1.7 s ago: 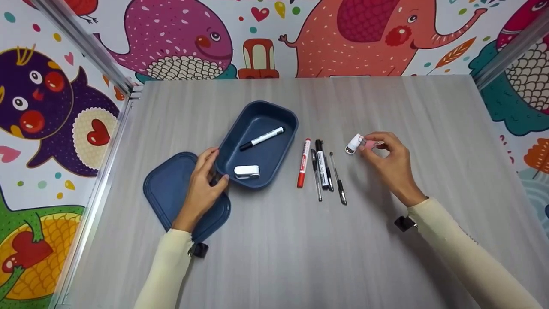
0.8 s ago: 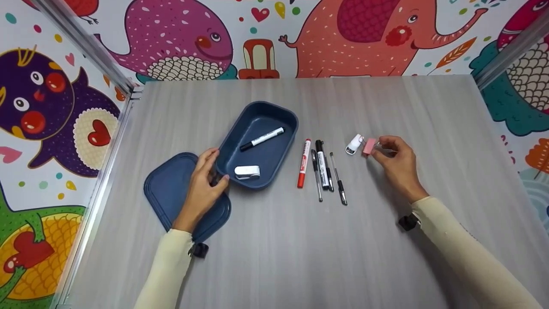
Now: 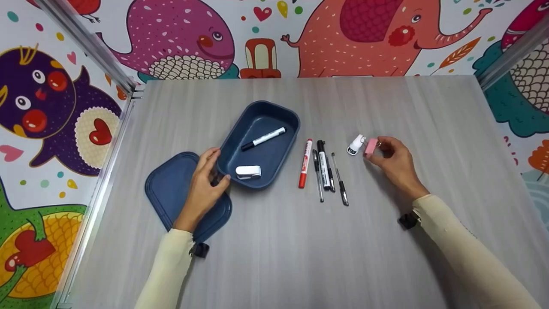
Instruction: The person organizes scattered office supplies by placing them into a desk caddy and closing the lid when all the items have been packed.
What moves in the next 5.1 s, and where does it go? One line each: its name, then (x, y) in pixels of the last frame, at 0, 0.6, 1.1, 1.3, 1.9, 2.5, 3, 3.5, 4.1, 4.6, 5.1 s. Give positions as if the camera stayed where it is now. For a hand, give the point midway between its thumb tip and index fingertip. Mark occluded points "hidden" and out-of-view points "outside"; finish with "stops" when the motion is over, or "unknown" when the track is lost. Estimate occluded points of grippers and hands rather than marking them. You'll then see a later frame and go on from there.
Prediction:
pink binder clip: (371, 147) (371, 148) (368, 148) (366, 148) (350, 149) (325, 150) (311, 151) (292, 155) (273, 158) (263, 167) (261, 171)
right hand: (372, 152) (371, 154) (368, 154) (365, 155) (349, 157) (324, 157) (312, 159) (292, 161) (274, 165) (265, 174) (262, 176)

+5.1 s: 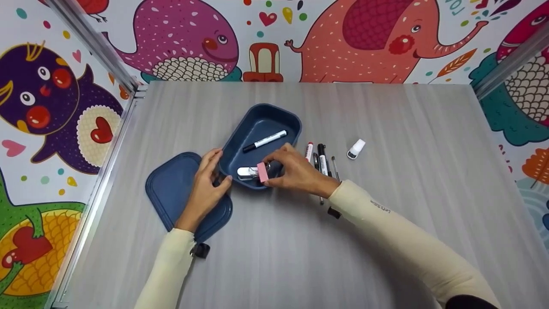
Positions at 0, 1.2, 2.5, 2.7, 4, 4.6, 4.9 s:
right hand: (264, 178) (257, 183) (282, 167) (286, 168) (323, 160) (338, 157) (344, 155)

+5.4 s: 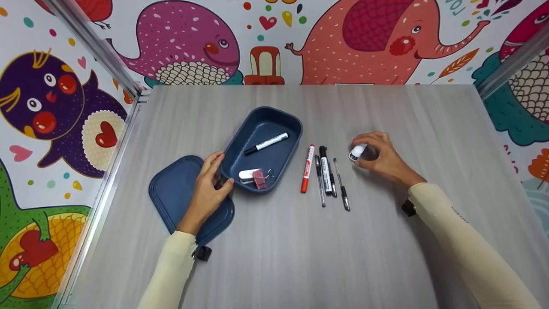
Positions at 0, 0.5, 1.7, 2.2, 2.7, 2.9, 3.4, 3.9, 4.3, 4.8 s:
small white stapler: (357, 152) (358, 149) (356, 149) (354, 151) (348, 152) (344, 153) (335, 155) (326, 153) (313, 153) (292, 154)
right hand: (353, 159) (364, 156) (363, 159) (362, 160) (355, 162) (352, 163) (342, 165) (333, 162) (323, 159) (302, 160)

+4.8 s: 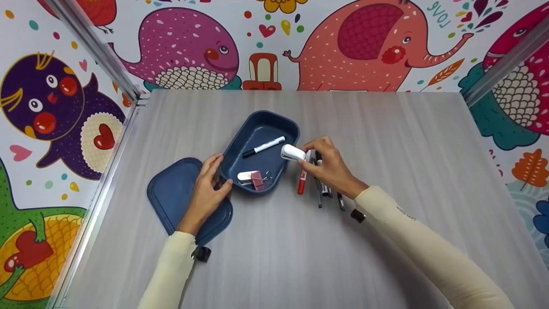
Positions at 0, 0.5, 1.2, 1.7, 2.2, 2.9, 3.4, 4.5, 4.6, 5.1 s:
small white stapler: (293, 154) (281, 157) (275, 158) (270, 156) (267, 157) (253, 159) (247, 161) (240, 168) stops
right hand: (300, 162) (288, 166) (282, 166) (278, 162) (274, 163) (261, 164) (253, 164) (246, 172) stops

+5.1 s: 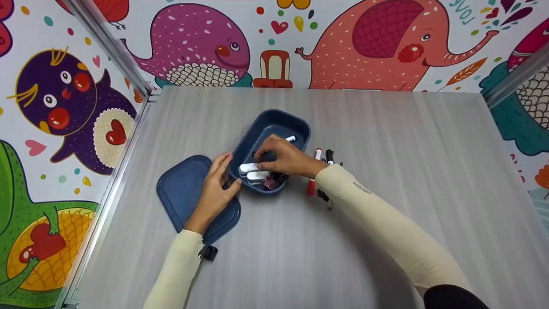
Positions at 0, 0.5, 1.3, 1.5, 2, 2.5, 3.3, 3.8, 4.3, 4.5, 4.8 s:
red-capped white marker: (315, 171) (315, 171) (315, 171) (315, 171) (315, 171) (315, 171) (323, 174) (320, 175) (315, 182) (315, 186) (316, 189)
right hand: (256, 168) (264, 173) (294, 181) (302, 185) (322, 183) (319, 187) (315, 176) (311, 177) (308, 182) (306, 187) (306, 190)

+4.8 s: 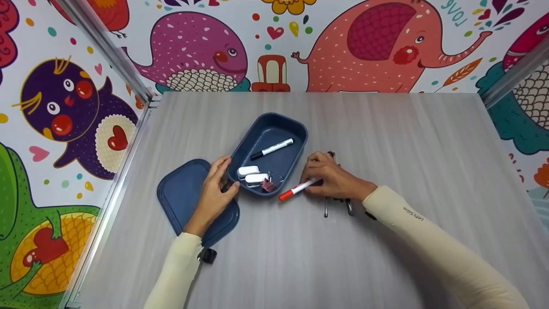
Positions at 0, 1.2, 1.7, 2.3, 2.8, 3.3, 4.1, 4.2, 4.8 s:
red-capped white marker: (300, 187) (310, 193) (322, 187) (322, 183) (320, 177) (317, 173) (307, 166) (306, 166) (298, 159)
right hand: (304, 192) (316, 198) (326, 193) (325, 190) (324, 183) (321, 180) (311, 173) (310, 172) (303, 167)

